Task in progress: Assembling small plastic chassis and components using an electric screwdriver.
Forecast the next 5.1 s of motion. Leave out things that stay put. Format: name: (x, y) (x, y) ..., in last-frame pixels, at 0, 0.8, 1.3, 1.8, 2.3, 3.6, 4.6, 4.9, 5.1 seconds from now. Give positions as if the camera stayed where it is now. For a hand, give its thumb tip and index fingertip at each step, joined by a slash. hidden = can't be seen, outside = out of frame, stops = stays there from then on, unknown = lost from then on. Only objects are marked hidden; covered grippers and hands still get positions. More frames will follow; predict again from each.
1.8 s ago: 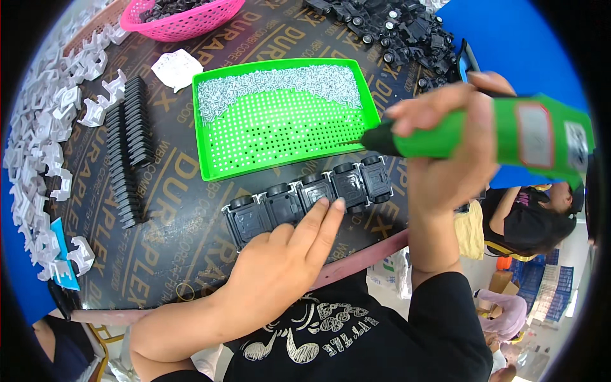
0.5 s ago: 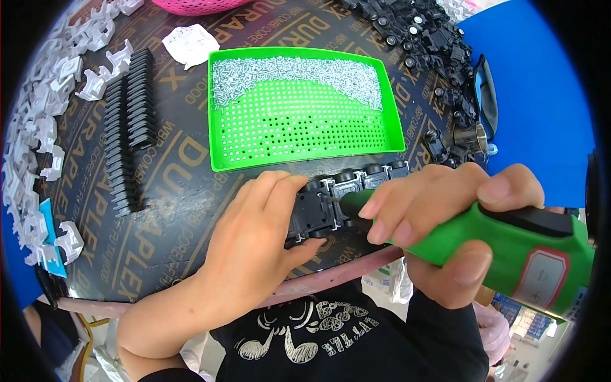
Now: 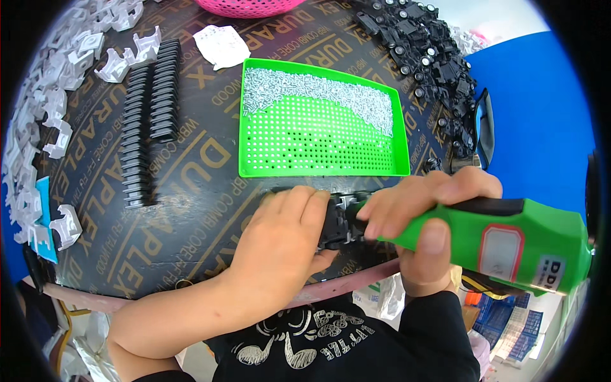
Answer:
green electric screwdriver: (477, 239) (491, 150) (485, 251) (491, 231) (480, 133) (484, 293) (484, 132) (495, 148) (513, 244)
right hand: (444, 231)/(455, 180) (468, 118)/(469, 98) (481, 251)/(490, 178) (473, 235)/(474, 167) (427, 102)/(440, 82) (435, 311)/(462, 254) (445, 102)/(446, 84) (485, 124)/(479, 98) (545, 243)/(537, 182)

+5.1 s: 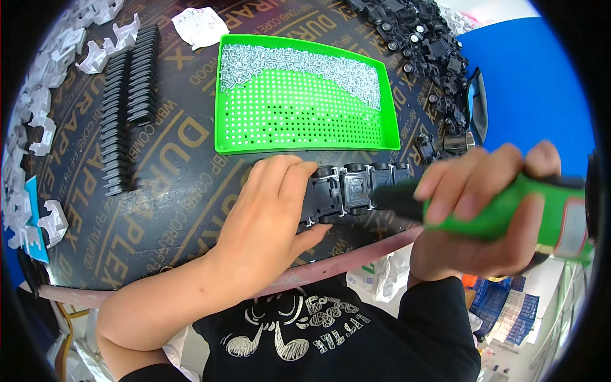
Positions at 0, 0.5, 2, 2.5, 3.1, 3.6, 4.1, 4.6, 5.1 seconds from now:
green electric screwdriver: (506, 208) (468, 271) (470, 104) (461, 95) (467, 104) (474, 245) (475, 233) (447, 219) (455, 196)
black and white toy car: hidden hidden (287, 198) (287, 198) (291, 198) (294, 198) (299, 201) (302, 204) (306, 207)
left hand: (312, 225)/(313, 167) (314, 225)/(317, 166) (307, 253)/(326, 194) (290, 247)/(324, 194) (266, 192)/(258, 178) (271, 200)/(266, 177) (276, 204)/(268, 179) (306, 237)/(294, 173) (302, 237)/(304, 178)
right hand: (543, 207)/(527, 138) (389, 318)/(427, 254) (427, 70)/(432, 57) (416, 62)/(420, 51) (436, 69)/(439, 59) (504, 269)/(519, 165) (497, 252)/(508, 148) (429, 210)/(445, 133) (419, 178)/(422, 117)

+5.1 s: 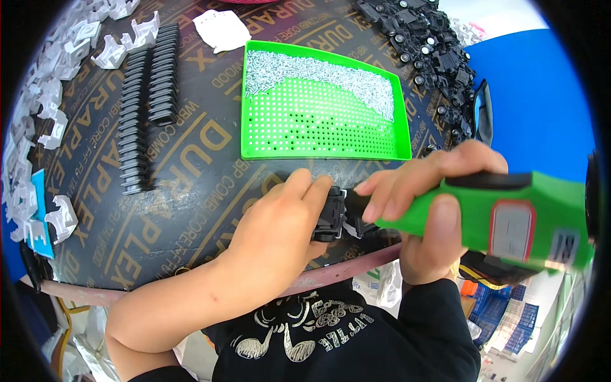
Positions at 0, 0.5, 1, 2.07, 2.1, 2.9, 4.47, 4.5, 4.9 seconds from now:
green electric screwdriver: (477, 212) (488, 113) (482, 113) (488, 228) (487, 229) (497, 182) (494, 232) (489, 231) (488, 222)
black and white toy car: (327, 214) (329, 204) (331, 205) (331, 204) (330, 205) (319, 194) (332, 212) (333, 213) (340, 214)
left hand: (322, 243)/(329, 186) (328, 237)/(322, 175) (333, 236)/(325, 176) (330, 239)/(330, 175) (329, 240)/(330, 174) (313, 172)/(310, 171) (328, 239)/(325, 181) (329, 239)/(325, 182) (333, 240)/(328, 187)
right hand: (452, 197)/(451, 140) (460, 85)/(454, 63) (449, 83)/(450, 64) (507, 259)/(518, 186) (505, 264)/(516, 190) (533, 175)/(518, 132) (507, 263)/(514, 177) (503, 255)/(509, 174) (428, 255)/(451, 174)

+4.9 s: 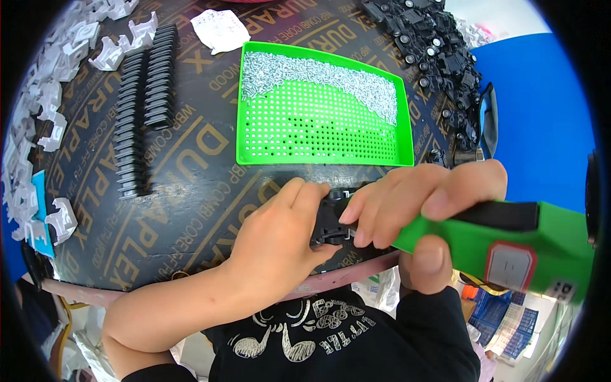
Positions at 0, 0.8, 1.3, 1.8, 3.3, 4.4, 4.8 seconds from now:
green electric screwdriver: (473, 239) (460, 137) (505, 240) (472, 275) (477, 161) (461, 303) (515, 237)
black and white toy car: (331, 219) (328, 219) (330, 217) (328, 217) (324, 223) (329, 215) (322, 204)
left hand: (324, 245)/(318, 193) (330, 249)/(318, 192) (327, 247)/(318, 193) (321, 245)/(315, 195) (328, 250)/(312, 197) (324, 242)/(316, 192) (322, 231)/(311, 183)
right hand: (405, 272)/(436, 185) (411, 113)/(416, 75) (551, 262)/(549, 186) (453, 303)/(480, 236) (456, 140)/(455, 102) (393, 338)/(429, 289) (510, 220)/(510, 181)

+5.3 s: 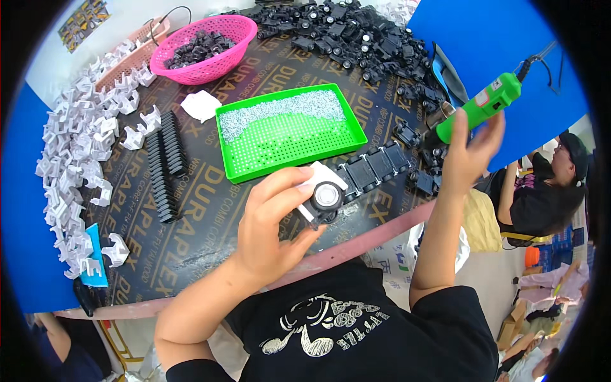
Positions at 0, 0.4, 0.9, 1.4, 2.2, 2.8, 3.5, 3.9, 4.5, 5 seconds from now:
green electric screwdriver: (477, 110) (495, 114) stops
black and white toy car: (320, 194) (319, 208) (315, 204) (325, 219) (306, 211) (306, 208) (321, 252) (442, 232) hidden hidden
row of four black toy cars: (370, 169) (370, 169) (370, 169) (370, 169) (370, 169) (370, 169) (370, 169) (370, 169) (349, 177) (449, 240)
left hand: (319, 222)/(308, 187) (323, 231)/(312, 177) (319, 228)/(312, 185) (332, 237)/(340, 204) (308, 229)/(317, 194) (307, 225)/(309, 188) (329, 260)/(335, 236) (317, 230)/(310, 166) (317, 213)/(304, 166) (427, 267)/(443, 220)
right hand: (461, 114)/(494, 114) (317, 251)/(324, 169) (320, 233)/(324, 154) (317, 245)/(334, 184) (333, 223)/(359, 187) (367, 199)/(377, 180) (319, 277)/(336, 223) (435, 246)/(454, 216) (376, 193)/(394, 157) (486, 223)/(472, 223)

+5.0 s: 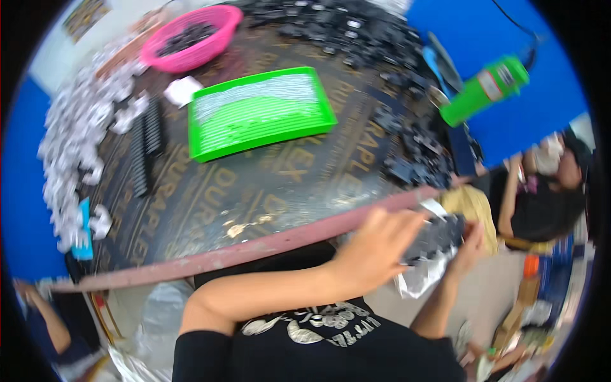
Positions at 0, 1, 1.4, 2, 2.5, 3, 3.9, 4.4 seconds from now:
short stack of black plastic parts: (154, 126) (154, 126) (188, 143) (160, 159) (163, 152) (157, 150) (151, 143) (151, 143)
handful of small black plastic parts: hidden hidden hidden (209, 54) (194, 33) (192, 182) (197, 179) (197, 179)
left hand: (402, 265)/(422, 214) (125, 150)/(123, 136) (138, 162)/(139, 144) (168, 170)/(162, 145) (189, 198)/(186, 188) (174, 210)/(174, 183) (175, 194)/(175, 166) (173, 197)/(172, 167)
right hand: (479, 225)/(464, 224) (163, 129)/(162, 112) (170, 121)/(171, 109) (197, 68)/(200, 44) (191, 42)/(190, 37) (203, 208)/(189, 192) (329, 54)/(336, 46) (356, 30)/(382, 27)

